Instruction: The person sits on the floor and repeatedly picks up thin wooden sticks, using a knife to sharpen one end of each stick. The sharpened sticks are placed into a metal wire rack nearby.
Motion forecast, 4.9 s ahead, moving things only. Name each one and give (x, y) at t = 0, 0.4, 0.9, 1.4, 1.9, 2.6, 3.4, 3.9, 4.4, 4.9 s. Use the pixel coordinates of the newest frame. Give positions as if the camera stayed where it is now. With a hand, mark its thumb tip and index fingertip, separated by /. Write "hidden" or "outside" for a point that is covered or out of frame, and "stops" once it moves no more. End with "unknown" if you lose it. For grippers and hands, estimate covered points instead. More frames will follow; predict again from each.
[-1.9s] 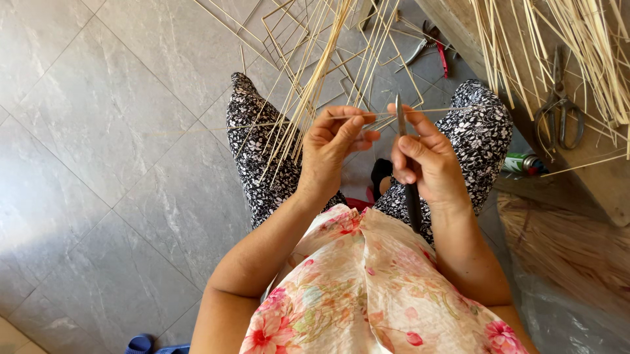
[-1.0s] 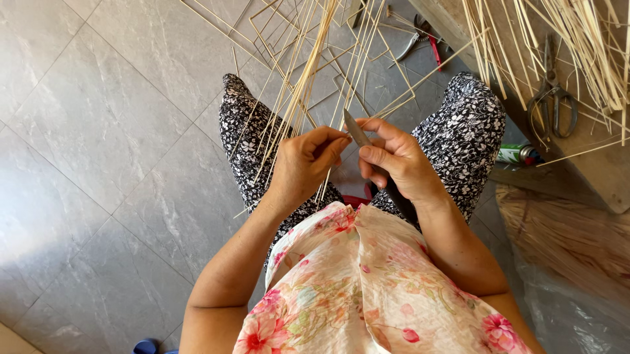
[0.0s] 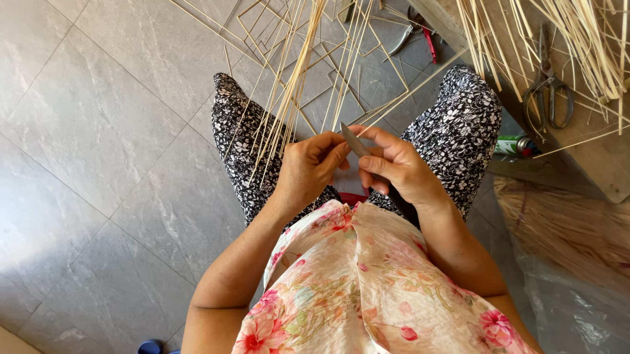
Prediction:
black-handled knife: (379, 177) (383, 170) (411, 151) (463, 138) (478, 135) stops
thin wooden stick: (359, 135) (356, 138) (357, 144) (356, 146) (336, 94) hidden hidden hidden hidden hidden
thin wooden stick: hidden hidden hidden hidden hidden hidden (304, 98) (301, 114) (293, 112) (288, 115)
left hand: (345, 146)/(349, 146) (342, 150)/(348, 156) (342, 156)/(350, 165) (338, 158)/(344, 165) (336, 70)/(331, 71) (304, 78)/(296, 78) (306, 108)/(306, 110) (299, 131)/(303, 130) (295, 128)/(295, 129) (286, 125)/(292, 116)
right hand: (365, 158)/(351, 131) (367, 151)/(354, 132) (402, 126)/(389, 111) (474, 100)/(468, 85) (505, 99)/(505, 81) (499, 98)/(497, 82) (501, 98)/(496, 84) (499, 100)/(494, 85) (497, 101)/(492, 87) (493, 99)/(499, 76)

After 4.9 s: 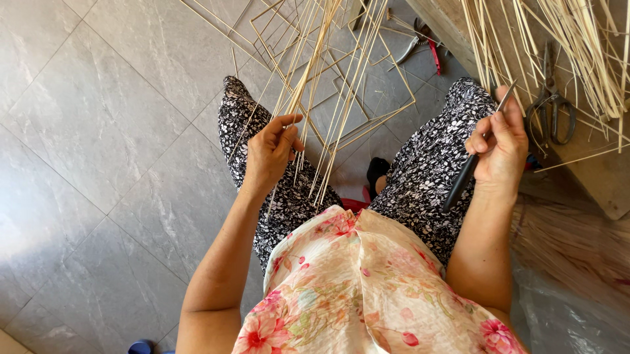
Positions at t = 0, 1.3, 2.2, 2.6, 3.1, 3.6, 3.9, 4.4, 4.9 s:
black-handled knife: (479, 147) (391, 169) (424, 163) (446, 158) (471, 153) (493, 153) (541, 158) (427, 188) (397, 185)
thin wooden stick: (295, 118) (369, 135) (413, 128) (419, 133) (421, 140) (415, 145) (324, 131) (279, 80) (295, 118)
left hand: (294, 128)/(300, 119) (339, 160)/(337, 157) (334, 176)/(334, 174) (331, 181)/(332, 178) (327, 185)/(328, 181) (319, 183)/(320, 179) (297, 153)/(302, 150) (282, 90)/(282, 85) (342, 125)/(344, 120)
right hand: (499, 111)/(506, 89) (378, 148)/(366, 135) (416, 138)/(404, 128) (443, 133)/(431, 123) (475, 127)/(463, 115) (510, 119)/(501, 112) (572, 119)/(571, 105) (418, 169)/(400, 156) (390, 156)/(383, 122)

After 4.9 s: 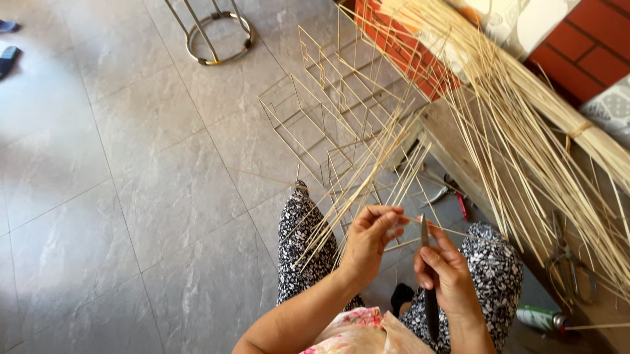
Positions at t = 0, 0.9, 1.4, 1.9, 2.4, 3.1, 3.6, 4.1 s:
black-handled knife: (428, 277) (455, 274) (427, 268) (438, 269) (451, 265) (513, 270) (503, 268) (500, 271)
thin wooden stick: (354, 202) (392, 239) (421, 229) (419, 238) (407, 245) (396, 254) (384, 198) (386, 196)
left hand: (390, 215)/(392, 212) (388, 244)/(389, 242) (393, 242)/(391, 241) (388, 248)/(384, 249) (380, 255)/(378, 254) (370, 257)/(367, 256) (379, 202)/(378, 201) (383, 193)/(379, 192)
right hand: (425, 250)/(422, 222) (451, 246)/(446, 213) (417, 248)/(408, 228) (429, 249)/(419, 232) (445, 243)/(433, 233) (533, 244)/(524, 234) (521, 242)/(517, 229) (518, 243)/(515, 230)

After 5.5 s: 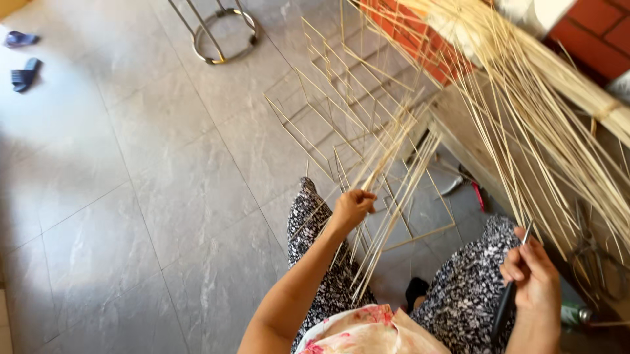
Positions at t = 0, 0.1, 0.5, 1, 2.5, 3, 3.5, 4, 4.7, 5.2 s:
black-handled knife: (513, 281) (511, 280) (514, 282) (516, 288) (437, 290) (442, 268) (453, 264) (503, 259) (430, 271) (474, 260)
thin wooden stick: (372, 187) (370, 188) (369, 189) (362, 198) (471, 221) (463, 194) (485, 212) (446, 207) (468, 210) (479, 224)
left hand: (370, 198)/(374, 195) (371, 201)/(376, 198) (370, 200)/(375, 205) (365, 206)/(370, 209) (410, 256)/(405, 255) (402, 239)/(403, 236) (402, 253)/(401, 251) (381, 253)/(383, 253) (397, 251)/(397, 251) (383, 260)/(382, 261)
right hand: (526, 246)/(518, 232) (526, 248)/(517, 236) (527, 249)/(518, 236) (534, 254)/(534, 233) (423, 260)/(412, 243) (434, 250)/(428, 222) (445, 247)/(435, 228) (505, 236)/(500, 210) (421, 253)/(411, 236) (474, 238)/(464, 220)

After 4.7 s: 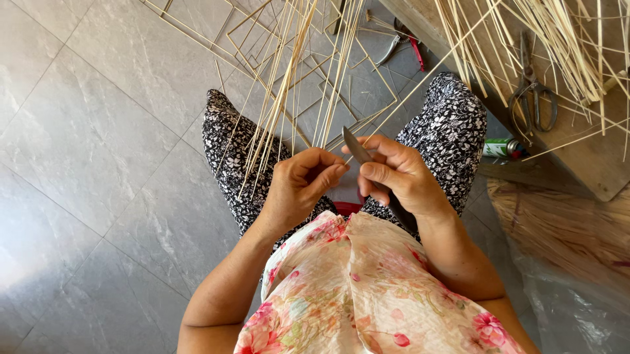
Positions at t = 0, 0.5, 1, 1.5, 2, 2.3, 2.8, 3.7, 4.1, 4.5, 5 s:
black-handled knife: (379, 181) (424, 155) (400, 174) (385, 177) (404, 164) (417, 153) (485, 123) (379, 180) (395, 170) (381, 175) (396, 175)
thin wooden stick: (408, 94) (424, 109) (420, 97) (421, 92) (427, 95) (435, 91) (458, 101) (433, 88) (426, 93) (421, 91) (416, 91)
left hand: (339, 171)/(340, 170) (326, 185)/(325, 186) (336, 176)/(337, 175) (338, 170)/(335, 168) (332, 179)/(330, 175) (330, 182)/(328, 179) (312, 191)/(312, 188) (345, 159)/(340, 159) (342, 162)/(338, 164) (340, 165)/(336, 166) (335, 167)/(332, 170)
right hand: (365, 165)/(350, 147) (420, 129)/(406, 110) (384, 157)/(369, 135) (370, 160)/(354, 149) (395, 139)/(380, 127) (410, 128)/(395, 116) (496, 89)/(487, 68) (368, 164)/(353, 142) (377, 153)/(363, 135) (368, 159)/(354, 146) (384, 155)/(368, 131)

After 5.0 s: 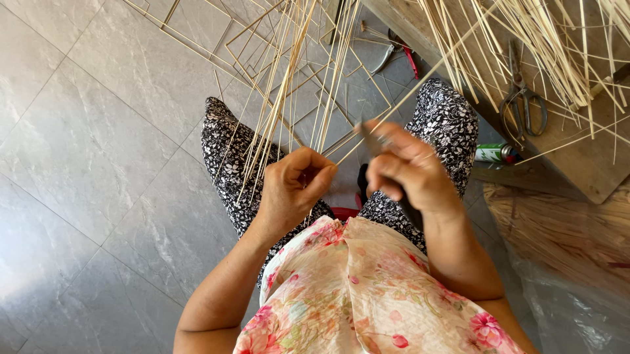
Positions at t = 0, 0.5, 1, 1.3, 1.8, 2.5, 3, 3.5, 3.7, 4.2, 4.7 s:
black-handled knife: (391, 177) (394, 168) (417, 165) (400, 170) (392, 172) (389, 179) (384, 175) (382, 171) (388, 169) (406, 176) (415, 161)
thin wooden stick: (408, 95) (406, 97) (355, 90) (322, 104) hidden hidden hidden hidden hidden hidden hidden
thin wooden stick: hidden hidden hidden hidden hidden (282, 104) (309, 109) (385, 109) (392, 106) (390, 134) (399, 123)
left hand: (332, 170)/(329, 173) (336, 167)/(332, 170) (302, 173)/(300, 179) (288, 192)/(286, 197) (290, 176)/(283, 180) (283, 135)/(276, 142) (294, 150)/(295, 154) (324, 181)/(322, 184) (325, 186)/(325, 188) (337, 193)/(334, 190) (325, 196)/(323, 195)
right hand: (379, 157)/(363, 134) (380, 152)/(366, 132) (409, 139)/(398, 111) (389, 146)/(378, 123) (380, 149)/(367, 133) (378, 153)/(363, 141) (375, 150)/(365, 123) (368, 152)/(356, 130) (375, 152)/(361, 134) (395, 151)/(383, 136) (407, 134)/(396, 117)

